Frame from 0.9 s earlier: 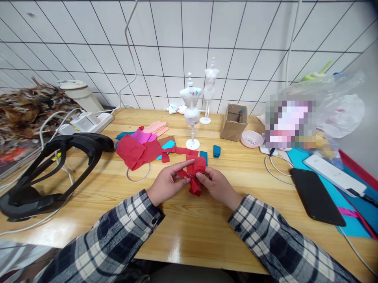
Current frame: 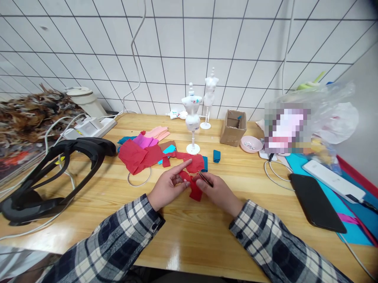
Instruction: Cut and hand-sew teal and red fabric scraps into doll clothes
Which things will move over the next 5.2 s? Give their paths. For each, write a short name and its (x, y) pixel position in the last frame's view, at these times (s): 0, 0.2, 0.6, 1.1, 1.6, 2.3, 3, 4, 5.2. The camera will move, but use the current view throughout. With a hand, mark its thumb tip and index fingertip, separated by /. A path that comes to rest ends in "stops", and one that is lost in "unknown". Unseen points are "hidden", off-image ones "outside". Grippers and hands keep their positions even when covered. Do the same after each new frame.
black thread snips: (205, 179) (204, 183) (203, 199) (247, 118) (234, 138) (209, 176) (197, 192) (196, 189) (196, 189)
red fabric piece: (196, 164) (197, 165) (179, 162) (182, 181) (182, 185) (191, 174) (180, 167) (181, 170) (183, 172)
small red fabric scrap: (185, 176) (188, 179) (186, 201) hidden hidden hidden hidden hidden hidden
left hand: (193, 185)/(192, 161) (193, 186)/(193, 162) (178, 167)/(177, 160) (180, 180)/(180, 174) (181, 187)/(184, 171) (187, 177)/(196, 176) (187, 176)/(186, 170) (191, 178)/(189, 176) (193, 180)/(192, 174)
right hand: (195, 180)/(194, 182) (193, 188)/(195, 188) (192, 208)/(195, 205) (241, 120)/(242, 120) (227, 142)/(225, 141) (196, 178)/(200, 182) (192, 183)/(193, 191) (191, 183)/(189, 188) (191, 184)/(189, 188)

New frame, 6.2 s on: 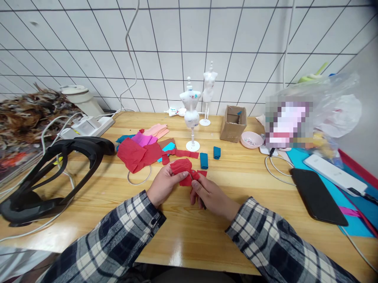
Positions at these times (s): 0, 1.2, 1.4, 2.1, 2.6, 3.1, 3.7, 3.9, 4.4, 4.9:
red fabric piece: (182, 169) (185, 174) (184, 173) (186, 176) (184, 174) (183, 172) (185, 175) (185, 174) (184, 173) (188, 177)
left hand: (189, 173)/(189, 169) (190, 173)/(189, 168) (190, 172)/(187, 169) (190, 174)/(188, 167) (189, 171)/(186, 164) (188, 170)/(184, 163) (191, 173)/(187, 165) (191, 173)/(186, 165) (190, 171)/(185, 164) (194, 176)/(190, 167)

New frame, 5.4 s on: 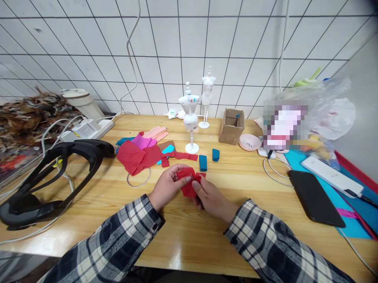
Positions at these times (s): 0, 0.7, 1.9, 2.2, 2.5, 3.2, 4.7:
black thread snips: (196, 187) (196, 188) (196, 188) (196, 188) (196, 189) (196, 188) (243, 127)
red fabric piece: (187, 180) (188, 181) (188, 184) (189, 184) (188, 185) (189, 190) (179, 180)
left hand: (193, 178)/(190, 170) (190, 174)/(190, 174) (192, 176)/(191, 177) (192, 176)/(190, 178) (191, 174)/(190, 178) (194, 178)/(191, 182) (184, 168)/(183, 171)
right hand: (192, 182)/(193, 190) (191, 181)/(193, 189) (192, 181)/(192, 191) (191, 182)/(193, 191) (190, 183)/(194, 192) (193, 180)/(194, 191) (239, 120)/(231, 126)

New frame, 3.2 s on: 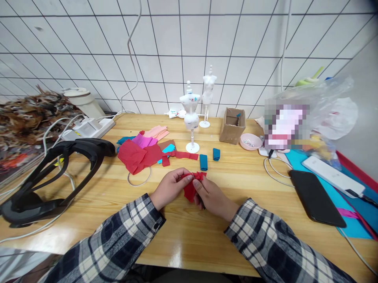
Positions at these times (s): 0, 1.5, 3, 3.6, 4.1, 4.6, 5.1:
black thread snips: (197, 187) (244, 127) (206, 170) (207, 170) (207, 174) (207, 178) (195, 191)
red fabric piece: (190, 189) (179, 179) (184, 178) (192, 173) (183, 164) (182, 162) (180, 162)
left hand: (195, 177)/(192, 181) (184, 167)/(183, 170) (187, 169)/(184, 166) (194, 177)/(196, 179) (187, 171)/(186, 168) (186, 172)/(184, 167) (185, 171)/(183, 164)
right hand: (193, 180)/(194, 190) (240, 119)/(232, 126) (194, 171)/(196, 176) (196, 173)/(198, 175) (204, 178)/(205, 176) (206, 166)/(201, 174) (192, 180)/(192, 192)

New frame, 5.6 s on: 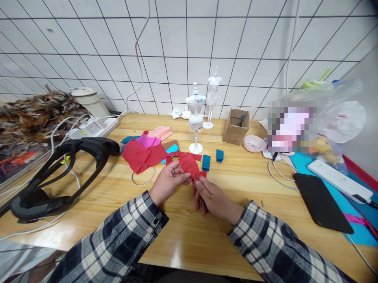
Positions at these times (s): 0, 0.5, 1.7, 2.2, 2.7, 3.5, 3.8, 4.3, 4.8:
red fabric piece: (188, 164) (190, 165) (190, 164) (191, 166) (190, 169) stops

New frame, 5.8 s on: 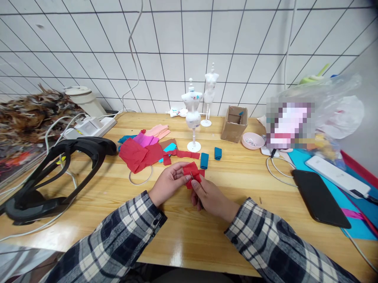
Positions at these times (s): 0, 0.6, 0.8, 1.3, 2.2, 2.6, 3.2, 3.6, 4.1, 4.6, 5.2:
black thread snips: (195, 186) (195, 187) (195, 186) (195, 186) (195, 187) (195, 187) (195, 187) (195, 186) hidden hidden (205, 177)
red fabric piece: (191, 172) (190, 173) (190, 174) (191, 175) (192, 177) (192, 178) (193, 179) (193, 178) (192, 178) (193, 181) (184, 168)
left hand: (193, 177)/(192, 165) (192, 173)/(190, 165) (192, 174)/(191, 165) (193, 176)/(192, 164) (192, 176)/(189, 163) (192, 175)/(189, 161) (193, 177)/(190, 162) (193, 178)/(190, 162) (192, 177)/(189, 161) (194, 181)/(191, 163) (186, 169)/(184, 161)
right hand: (191, 180)/(190, 187) (190, 181)/(191, 189) (191, 181)/(192, 190) (192, 180)/(192, 189) (190, 181)/(191, 189) (190, 182)/(193, 193) (190, 181)/(192, 190) (190, 182)/(192, 191) (191, 180)/(193, 192) (191, 180)/(193, 190) (204, 186)/(202, 171)

